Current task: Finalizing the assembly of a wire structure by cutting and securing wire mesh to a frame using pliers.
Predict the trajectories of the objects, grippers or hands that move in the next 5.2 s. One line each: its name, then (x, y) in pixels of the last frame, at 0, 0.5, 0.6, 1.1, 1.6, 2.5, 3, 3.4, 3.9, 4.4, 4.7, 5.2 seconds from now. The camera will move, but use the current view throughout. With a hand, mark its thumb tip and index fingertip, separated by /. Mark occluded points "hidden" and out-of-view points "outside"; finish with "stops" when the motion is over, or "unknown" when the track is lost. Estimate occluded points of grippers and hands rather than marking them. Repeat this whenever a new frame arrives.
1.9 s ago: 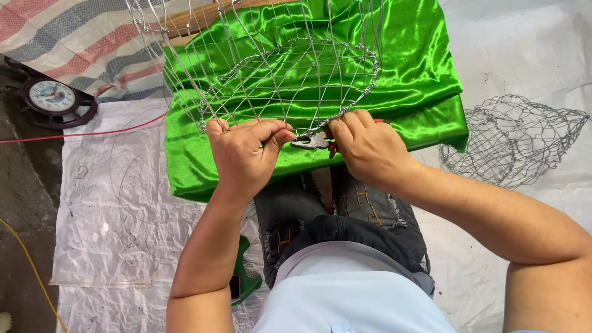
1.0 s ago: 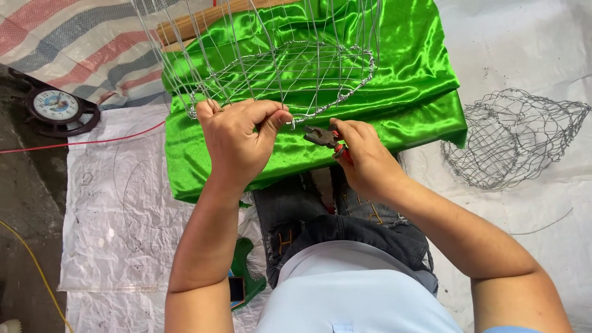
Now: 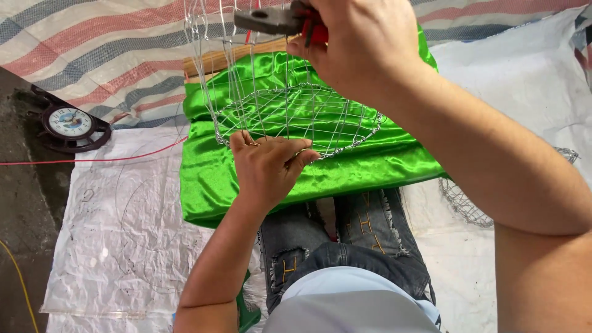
dome-shaped wire cage: (287, 79) (283, 76) (282, 76) (287, 75) (288, 73) (261, 105) (241, 141) (281, 153) (251, 166) (293, 145) (296, 154) (286, 180)
red and black pliers: (305, 23) (322, 29) (362, 16) (403, 87) (403, 48) (378, 118) (403, 157) (476, 140) (398, 100) (399, 78) (389, 79) (413, 69)
left hand: (319, 149)/(307, 146) (322, 151)/(307, 146) (322, 153)/(307, 148) (317, 144)/(305, 139) (308, 138)/(297, 134) (221, 219)/(203, 179) (216, 255)/(212, 230) (249, 288)/(246, 246) (145, 262)/(131, 207) (224, 189)/(149, 145) (308, 171)/(294, 121) (301, 155)/(317, 124)
right hand: (294, 44)/(312, 15) (310, 39)/(316, 12) (333, 23)/(353, 5) (378, 89)/(385, 79) (378, 65)/(382, 52) (353, 108)/(357, 101) (363, 129)/(378, 119) (421, 128)/(448, 111) (374, 121)/(370, 117) (382, 81)/(377, 85) (370, 87)/(368, 97) (391, 80)/(392, 76)

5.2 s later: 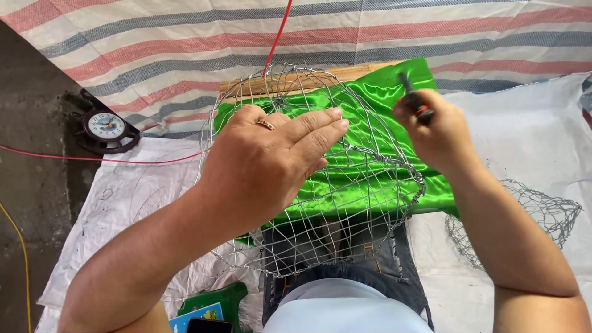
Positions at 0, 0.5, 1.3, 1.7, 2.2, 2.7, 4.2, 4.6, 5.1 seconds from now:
red and black pliers: (418, 105) (429, 132) (410, 205) (409, 211) (409, 214) (413, 217) (437, 226) (400, 268) (455, 228)
left hand: (324, 148)/(339, 124) (325, 130)/(346, 106) (338, 148)/(367, 127) (345, 160)/(372, 137) (349, 168)/(377, 143) (354, 175)/(379, 151) (346, 167)/(381, 140) (346, 188)/(384, 157) (349, 223)/(352, 179)
right hand: (400, 111)/(401, 109) (440, 136)/(438, 94) (404, 221)/(383, 217) (399, 225)/(381, 232) (405, 229)/(377, 230) (396, 232)/(392, 241) (430, 233)/(407, 230) (417, 273)/(364, 261) (452, 241)/(404, 205)

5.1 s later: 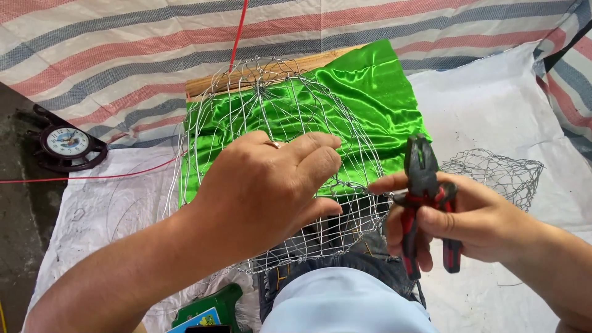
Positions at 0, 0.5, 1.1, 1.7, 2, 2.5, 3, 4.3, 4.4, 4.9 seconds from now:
red and black pliers: (427, 199) (422, 192) (415, 195) (412, 193) (406, 201) (399, 206) (399, 198) (413, 123) (399, 135) (371, 167)
left hand: (328, 209)/(325, 165) (330, 186)/(323, 156) (314, 207)/(318, 157) (314, 198)/(320, 161) (318, 196)/(321, 159) (308, 190)/(328, 152) (326, 183)/(297, 182) (310, 190)/(292, 183) (300, 190)/(293, 181) (313, 193)/(290, 189)
right hand: (425, 211)/(379, 184) (408, 205)/(366, 171) (398, 213)/(355, 180) (397, 207)/(357, 182) (392, 218)/(355, 189) (386, 231)/(356, 203) (384, 222)/(361, 196) (401, 116)/(407, 107) (389, 131)/(394, 124) (376, 111)/(377, 101)

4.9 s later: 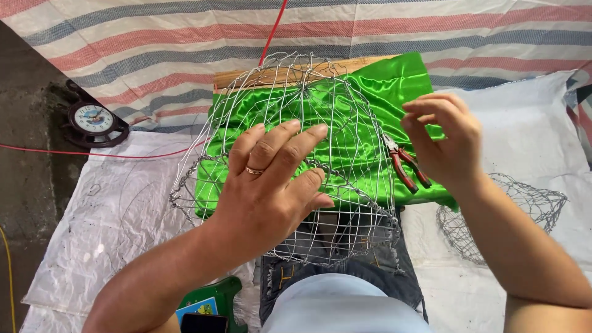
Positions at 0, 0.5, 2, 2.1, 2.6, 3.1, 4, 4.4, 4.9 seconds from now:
left hand: (335, 192)/(312, 185) (343, 181)/(314, 178) (353, 189)/(326, 184) (355, 192)/(330, 187) (333, 171)/(343, 170) (327, 197)/(326, 190) (332, 218)/(326, 210) (325, 213)/(321, 214) (327, 224)/(344, 190)
right hand: (405, 119)/(407, 109) (371, 175)/(351, 177) (371, 202)/(374, 160) (378, 198)/(392, 162) (360, 209)/(363, 194) (365, 198)/(346, 193) (347, 230)/(347, 225) (348, 229)/(354, 223) (351, 229)/(354, 221)

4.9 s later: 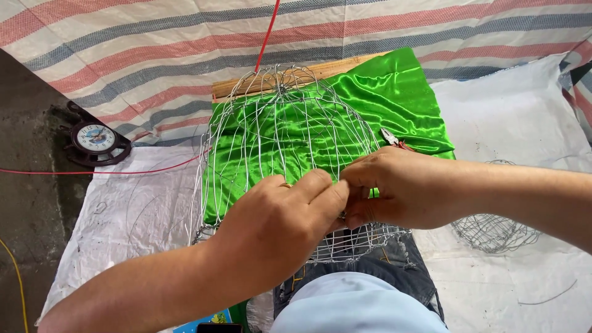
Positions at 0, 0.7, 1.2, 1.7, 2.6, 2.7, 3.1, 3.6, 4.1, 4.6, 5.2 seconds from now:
dome-shaped wire cage: (291, 166) (295, 166) (298, 166) (307, 169) (312, 179) (313, 179) (319, 176) (310, 167) (293, 149) (292, 112) (293, 137)
left hand: (331, 218)/(345, 183) (329, 235)/(335, 224) (331, 227)/(328, 234) (345, 232)/(347, 232) (375, 214)/(367, 216) (378, 212)/(374, 209) (393, 197)/(369, 197) (381, 164)/(369, 179) (374, 193)/(371, 201) (359, 162)/(347, 170) (343, 153)/(350, 136)
right hand: (354, 222)/(357, 214) (357, 225)/(361, 226) (369, 212)/(358, 215) (368, 225)/(368, 227) (390, 234)/(392, 234) (400, 237)/(393, 239) (390, 220)/(382, 221) (394, 200)/(388, 184) (395, 217)/(390, 207) (367, 180)/(375, 173) (360, 166)/(367, 156)

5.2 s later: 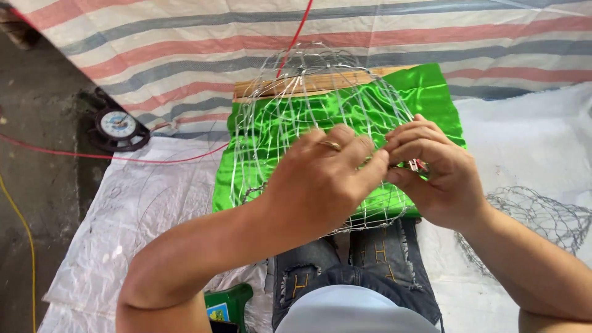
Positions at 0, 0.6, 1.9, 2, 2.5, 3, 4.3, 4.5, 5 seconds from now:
dome-shaped wire cage: (319, 143) (341, 142) (350, 145) (350, 146) (345, 141) (340, 143) (333, 150) stops
red and black pliers: (416, 166) (416, 166) (416, 166) (416, 166) (423, 171) (425, 172) (435, 204) (436, 205) (437, 198)
left hand: (370, 165)/(379, 149) (376, 173)/(384, 151) (373, 174)/(370, 161) (364, 176)/(362, 159) (346, 167)/(357, 171) (350, 178)/(363, 167) (348, 187)/(364, 179) (343, 187)/(362, 178) (349, 183)/(363, 170)
right hand: (383, 179)/(392, 170) (402, 170)/(396, 178) (403, 177)/(398, 167) (442, 154)/(451, 131) (423, 190)/(434, 165) (429, 192)/(430, 167) (447, 232)/(455, 222) (454, 238)/(460, 201) (446, 216)/(464, 195)

